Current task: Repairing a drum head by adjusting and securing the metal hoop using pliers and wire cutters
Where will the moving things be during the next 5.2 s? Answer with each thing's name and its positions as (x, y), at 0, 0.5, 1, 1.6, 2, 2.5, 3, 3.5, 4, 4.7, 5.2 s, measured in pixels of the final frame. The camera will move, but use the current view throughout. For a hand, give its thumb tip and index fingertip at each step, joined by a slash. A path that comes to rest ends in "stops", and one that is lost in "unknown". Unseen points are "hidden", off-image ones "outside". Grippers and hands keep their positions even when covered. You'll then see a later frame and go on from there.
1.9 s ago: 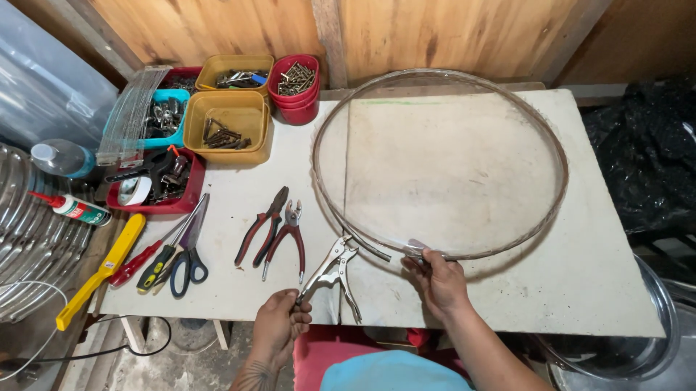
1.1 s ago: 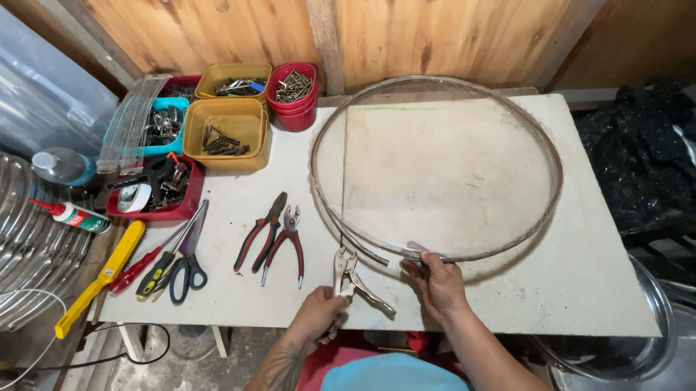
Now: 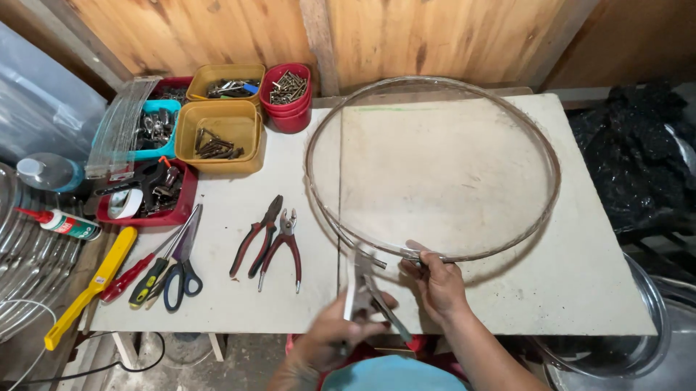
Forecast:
silver locking pliers: (364, 293) (404, 291) (405, 292) (401, 295) (400, 297) (397, 297) (392, 295) (398, 292) (392, 299) (390, 303) (362, 310)
left hand: (361, 330)/(383, 287) (404, 342)/(407, 269) (409, 338)/(408, 268) (404, 336)/(407, 272) (403, 336)/(405, 279) (398, 336)/(411, 282) (394, 325)/(390, 278) (404, 305)/(394, 278) (400, 308)/(392, 280) (397, 314)/(391, 282) (356, 296)/(381, 306)
right hand: (422, 252)/(411, 245) (420, 252)/(409, 244) (420, 254)/(408, 246) (419, 259)/(404, 264) (415, 256)/(419, 281) (413, 256)/(416, 271) (428, 312)/(431, 301) (381, 365)/(363, 382) (424, 275)/(416, 289) (406, 261)/(409, 280) (408, 257)/(412, 271)

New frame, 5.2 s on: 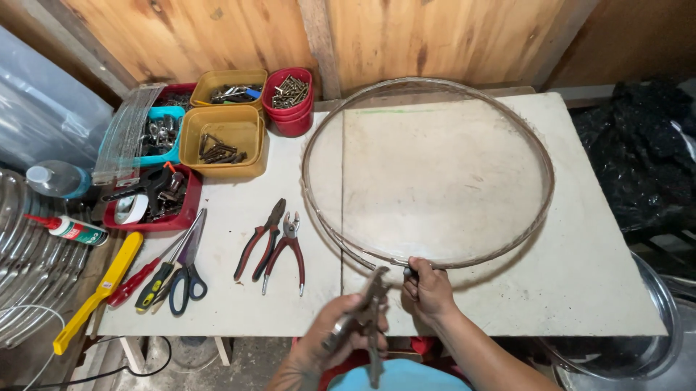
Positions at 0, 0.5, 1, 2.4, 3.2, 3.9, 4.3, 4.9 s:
silver locking pliers: (367, 312) (381, 302) (394, 302) (397, 288) (380, 285) (379, 285) (379, 286) (387, 285)
left hand: (361, 297)/(386, 307) (386, 354)/(394, 294) (392, 346)/(409, 292) (404, 307)/(399, 300) (332, 351)/(329, 344) (367, 354)/(355, 355) (370, 355)/(354, 354) (353, 348)/(363, 376)
right hand: (412, 258)/(417, 272) (414, 251)/(413, 265) (413, 251)/(414, 267) (386, 358)/(360, 376) (357, 350)/(351, 348) (365, 339)/(349, 329) (366, 341)/(351, 328) (368, 343)/(360, 337)

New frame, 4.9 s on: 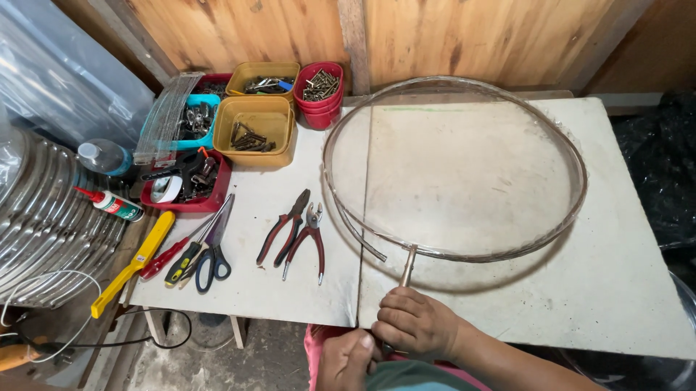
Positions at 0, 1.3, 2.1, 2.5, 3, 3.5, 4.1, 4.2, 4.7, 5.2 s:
silver locking pliers: (406, 278) (437, 295) (442, 287) (446, 283) (442, 285) (436, 287) stops
red-handled slip-joint pliers with silver jaws: (309, 234) (309, 228) (366, 276) (406, 274) (409, 275) (403, 276) stops
left hand: (368, 336)/(376, 365) (317, 266)/(305, 253) (371, 302)/(380, 297) (392, 309)/(410, 276) (394, 302)/(417, 288) (391, 301)/(406, 301) (392, 301)/(403, 300) (391, 302)/(401, 302) (386, 311)/(406, 293) (391, 301)/(407, 286)
right hand: (384, 332)/(376, 326) (419, 347)/(425, 354) (422, 343)/(433, 355) (426, 343)/(430, 349) (412, 332)/(434, 355) (406, 332)/(426, 357) stops

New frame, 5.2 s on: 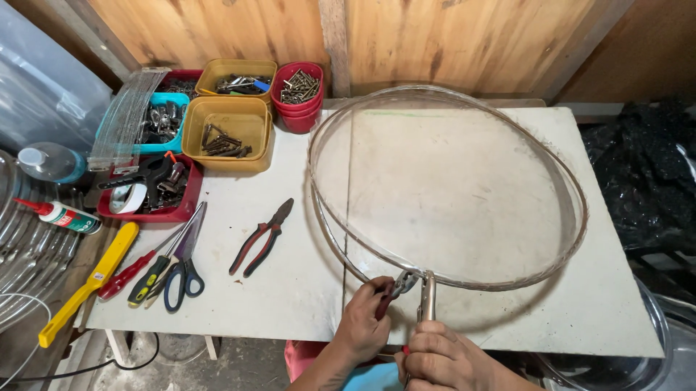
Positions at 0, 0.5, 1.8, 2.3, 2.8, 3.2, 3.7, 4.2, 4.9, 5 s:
silver locking pliers: (428, 306) (428, 307) (425, 308) (418, 307) (417, 310) (416, 309) (414, 309) (423, 315) stops
red-handled slip-joint pliers with silver jaws: (393, 293) (396, 294) (394, 295) (390, 297) (389, 300) (390, 301) (383, 304) (389, 300) stops
left hand: (379, 315)/(395, 298) (388, 313)/(393, 286) (384, 312)/(394, 289) (380, 317)/(387, 297) (376, 325)/(386, 309) (381, 329)/(390, 313) (366, 349)/(380, 324) (375, 327)/(381, 292) (379, 324)/(391, 304) (381, 321)/(389, 306)
right hand: (396, 355)/(418, 378) (398, 353)/(424, 381) (393, 360)/(417, 383) (385, 355)/(411, 378) (382, 357)/(405, 380) (393, 369)/(400, 379) (391, 368)/(398, 378) (393, 366)/(403, 376) (385, 368)/(403, 384) (386, 364)/(405, 385)

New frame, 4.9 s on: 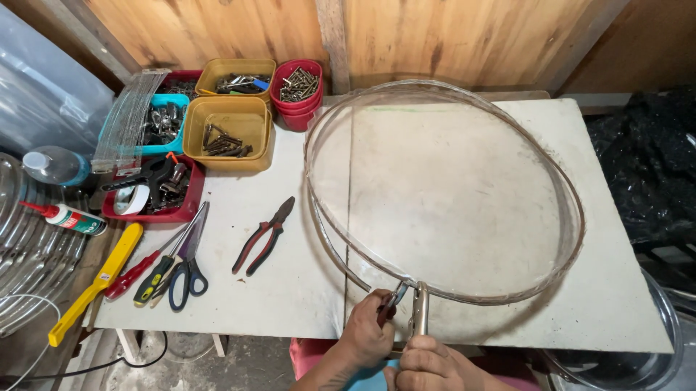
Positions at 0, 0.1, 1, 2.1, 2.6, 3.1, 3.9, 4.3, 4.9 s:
clear drum head with metal hoop: (445, 191) (443, 191) (452, 176) (454, 180) (464, 169) (478, 143) (460, 171) stops
silver locking pliers: (420, 318) (419, 318) (398, 304) (305, 285) (365, 307) (368, 309) (381, 313) (410, 310) (413, 310)
red-handled slip-joint pliers with silver jaws: (391, 302) (390, 302) (314, 277) stops
left hand: (381, 322)/(393, 303) (383, 320)/(391, 304) (380, 303)/(381, 326) (298, 302)/(301, 315) (370, 344)/(371, 292) (369, 337)/(382, 308) (383, 361)/(388, 289) (413, 361)/(420, 294) (423, 362)/(427, 294)
right hand: (386, 368)/(403, 384) (386, 364)/(406, 385) (382, 338)/(380, 344) (433, 278)/(422, 288) (447, 254)/(443, 252) (488, 193)/(472, 198) (441, 251)/(439, 256) (438, 252)/(437, 261) (436, 255)/(434, 263)

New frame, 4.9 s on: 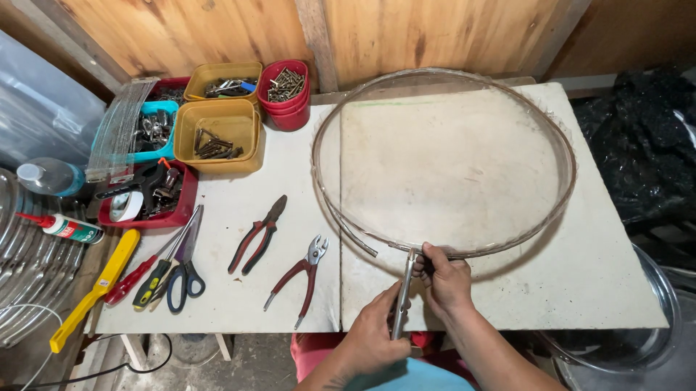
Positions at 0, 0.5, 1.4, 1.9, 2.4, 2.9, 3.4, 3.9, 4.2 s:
silver locking pliers: (402, 296) (401, 296) (362, 286) (354, 291) (391, 299) (397, 298) stops
left hand: (413, 347)/(415, 280) (403, 341)/(414, 280) (362, 334)/(377, 292) (363, 326)/(372, 289) (393, 346)/(407, 298) (400, 341)/(408, 284) (405, 343)/(414, 283) (401, 338)/(411, 305) (401, 335)/(411, 294)
right hand: (425, 243)/(424, 252) (424, 247)/(423, 257) (410, 261)/(413, 267) (412, 260)/(412, 263) (415, 253)/(416, 256) (416, 250)/(412, 258) (415, 251)/(414, 258) (414, 253)/(410, 262) (414, 256)/(409, 267)

